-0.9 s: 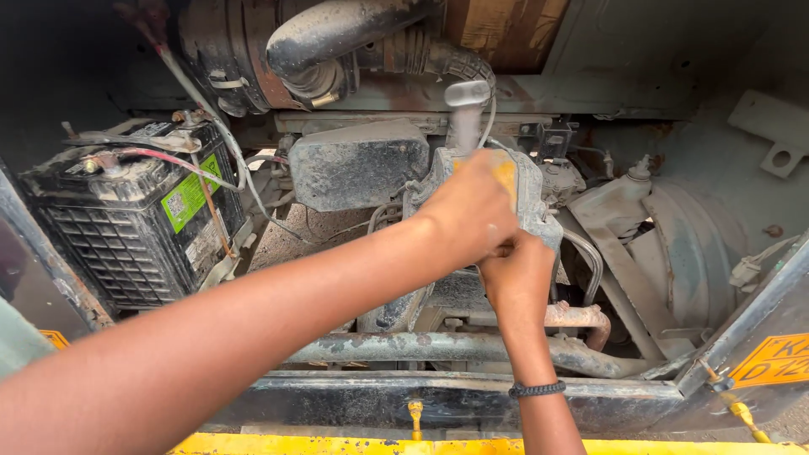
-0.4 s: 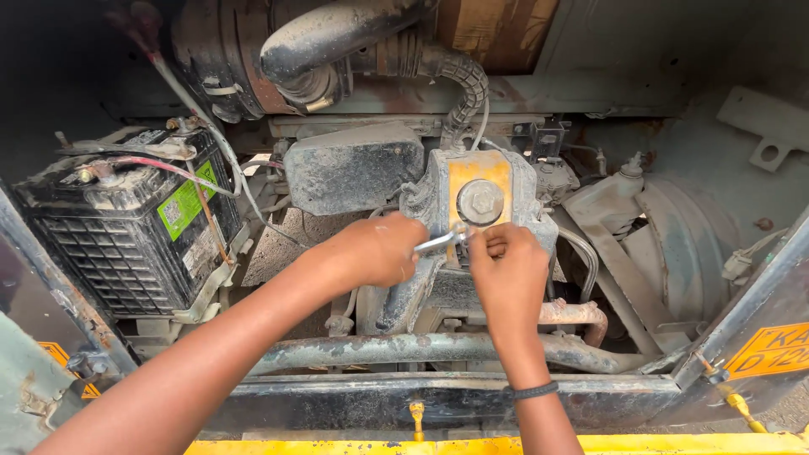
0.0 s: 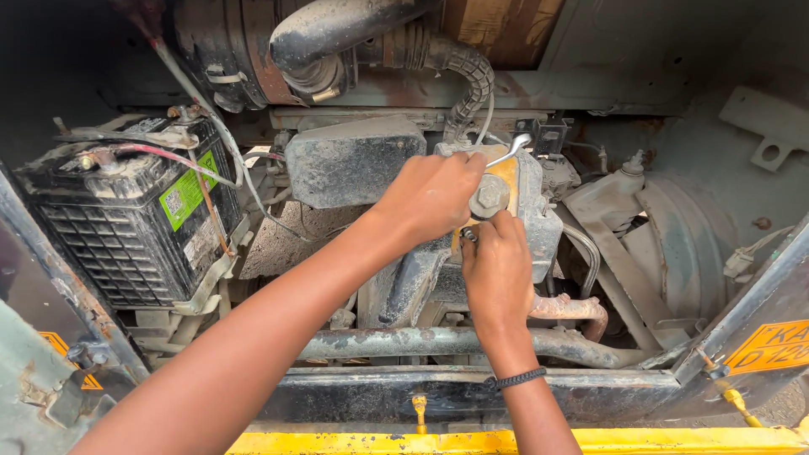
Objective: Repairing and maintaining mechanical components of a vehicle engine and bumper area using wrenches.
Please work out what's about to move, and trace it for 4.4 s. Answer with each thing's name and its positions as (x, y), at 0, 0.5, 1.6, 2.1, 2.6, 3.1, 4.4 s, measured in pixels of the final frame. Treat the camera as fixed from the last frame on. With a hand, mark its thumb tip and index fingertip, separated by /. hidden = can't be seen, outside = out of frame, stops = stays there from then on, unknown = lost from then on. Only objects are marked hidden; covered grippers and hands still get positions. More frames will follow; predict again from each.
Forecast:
silver ring wrench: (478, 169) (497, 163) (471, 204) (468, 210) (463, 203) (462, 203) (449, 212)
left hand: (462, 192)/(467, 170) (483, 182)/(494, 158) (476, 214)/(474, 205) (472, 219)/(474, 210) (468, 213)/(465, 206) stops

